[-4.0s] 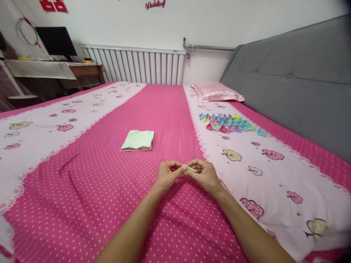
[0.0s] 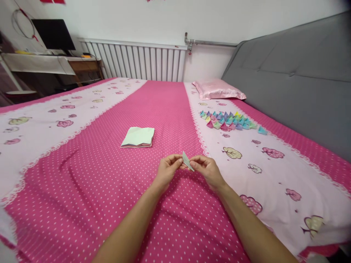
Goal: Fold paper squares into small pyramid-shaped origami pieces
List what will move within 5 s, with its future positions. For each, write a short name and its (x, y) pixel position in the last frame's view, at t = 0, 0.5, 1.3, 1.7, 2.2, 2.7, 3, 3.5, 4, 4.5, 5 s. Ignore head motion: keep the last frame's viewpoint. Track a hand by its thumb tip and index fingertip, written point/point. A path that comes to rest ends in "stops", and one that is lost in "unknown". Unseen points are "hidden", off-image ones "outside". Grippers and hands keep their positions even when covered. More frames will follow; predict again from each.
left hand: (187, 160)/(186, 159) (186, 159)/(187, 157) (187, 160)/(187, 157) (192, 163)/(191, 159) (198, 170)/(196, 159) (186, 162)/(188, 154) (191, 163)/(191, 159) (193, 169)/(190, 171) (195, 170)/(193, 175) (197, 170)/(192, 177) (192, 166)/(191, 167)
right hand: (190, 163)/(189, 162) (190, 163)/(187, 162) (190, 163)/(187, 158) (191, 163)/(188, 158) (193, 162)/(189, 160) (187, 165)/(182, 157) (188, 163)/(186, 157) (189, 163)/(189, 164) (186, 166)/(187, 167) (186, 166)/(185, 169) (190, 160)/(188, 163)

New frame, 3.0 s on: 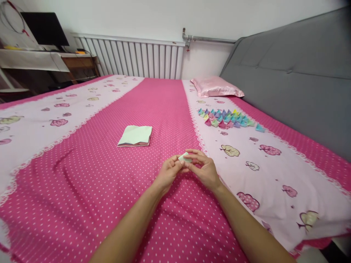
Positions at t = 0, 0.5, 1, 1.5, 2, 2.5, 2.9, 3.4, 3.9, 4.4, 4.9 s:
small pale green origami piece: (184, 158) (185, 163) (187, 164) (189, 165) (183, 161) (183, 161) (184, 163) stops
left hand: (189, 161)/(189, 158) (191, 168)/(188, 169) (193, 169)/(191, 174) (195, 169)/(190, 176) (190, 165)/(189, 166) (183, 162)/(183, 161) (184, 164)/(185, 163) (183, 166)/(185, 165) (182, 167)/(184, 167) (181, 165)/(183, 165) (175, 162)/(178, 161)
right hand: (186, 162)/(184, 156) (187, 161)/(187, 162) (184, 165)/(185, 166) (183, 165)/(183, 168) (188, 158)/(186, 161) (185, 162)/(184, 164) (186, 164)/(184, 164) (187, 164)/(184, 166) (186, 165)/(184, 167) (188, 163)/(186, 166) (192, 163)/(188, 162)

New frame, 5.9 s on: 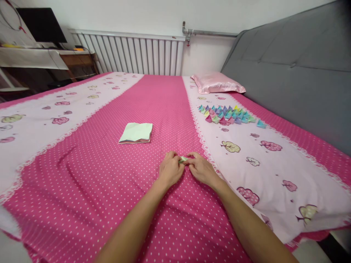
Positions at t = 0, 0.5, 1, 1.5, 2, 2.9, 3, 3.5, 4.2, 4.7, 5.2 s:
small pale green origami piece: (184, 159) (183, 160) (183, 160) (177, 153) (179, 167) (184, 157) (184, 157) (183, 157) (185, 156) (176, 155) (183, 145)
left hand: (181, 163)/(183, 163) (180, 161)/(182, 162) (180, 162)/(183, 161) (183, 152)/(181, 145) (183, 152)/(187, 156) (180, 151)/(189, 150) (180, 151)/(189, 150) (179, 151)/(190, 149) (185, 154)/(188, 152) (175, 148)/(180, 146) (171, 145)/(179, 143)
right hand: (190, 163)/(183, 163) (186, 160)/(186, 161) (184, 162)/(183, 160) (180, 158)/(177, 158) (178, 163)/(180, 161) (183, 161)/(183, 166) (184, 161)/(183, 167) (183, 160)/(183, 166) (183, 159)/(184, 166) (181, 163)/(182, 157) (189, 152)/(185, 152)

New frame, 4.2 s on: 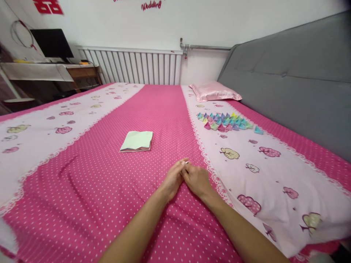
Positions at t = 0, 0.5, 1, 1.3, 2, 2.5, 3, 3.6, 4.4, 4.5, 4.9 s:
small pale green origami piece: (185, 164) (176, 163) (183, 152) (204, 142) (258, 128) (249, 124) (250, 128) stops
left hand: (185, 162)/(189, 159) (176, 156)/(180, 153) (171, 153)/(179, 150) (193, 176)/(190, 161) (226, 158)/(216, 147) unknown
right hand: (184, 167)/(185, 173) (181, 171)/(183, 165) (189, 160)/(185, 160) (211, 148)/(208, 148) (262, 135)/(258, 133) (254, 129)/(250, 128) (248, 134)/(252, 132) (227, 186)/(221, 169) (185, 165)/(187, 169) (181, 167)/(183, 170) (180, 167)/(183, 171)

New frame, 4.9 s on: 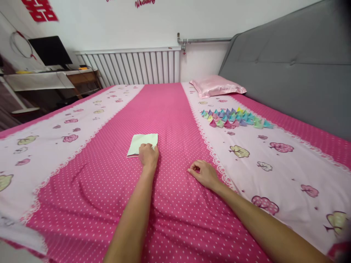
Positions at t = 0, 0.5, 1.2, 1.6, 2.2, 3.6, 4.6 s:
pale green paper square: (143, 143) (143, 143) (145, 137) (189, 164) (192, 163) (191, 165) (196, 161)
left hand: (155, 146)/(152, 146) (157, 147)/(152, 147) (141, 138)/(141, 142) (208, 172)/(202, 178) (196, 165)/(191, 155) (191, 183)/(180, 157) (173, 157)/(178, 157)
right hand: (189, 169)/(192, 172) (189, 169)/(192, 172) (190, 167)/(191, 170) (202, 153)/(197, 158) (203, 158)/(205, 148) (195, 158)/(200, 149) (204, 157)/(202, 159)

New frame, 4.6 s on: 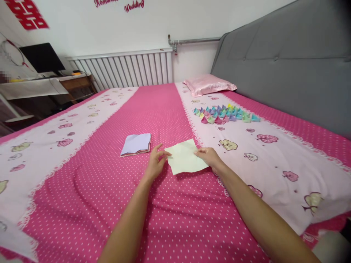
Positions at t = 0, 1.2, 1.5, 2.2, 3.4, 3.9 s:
pale green paper square: (186, 157) (183, 160) (182, 161) (182, 164) (184, 159) (182, 154)
left hand: (164, 155)/(169, 154) (187, 171)/(181, 154) (187, 169)/(180, 154) (185, 170)/(173, 155) (173, 162)/(173, 158) (175, 158)/(175, 156)
right hand: (194, 153)/(193, 155) (170, 167)/(168, 153) (176, 162)/(177, 153) (184, 161)/(189, 150) (194, 160)/(191, 156) (192, 154)/(192, 155)

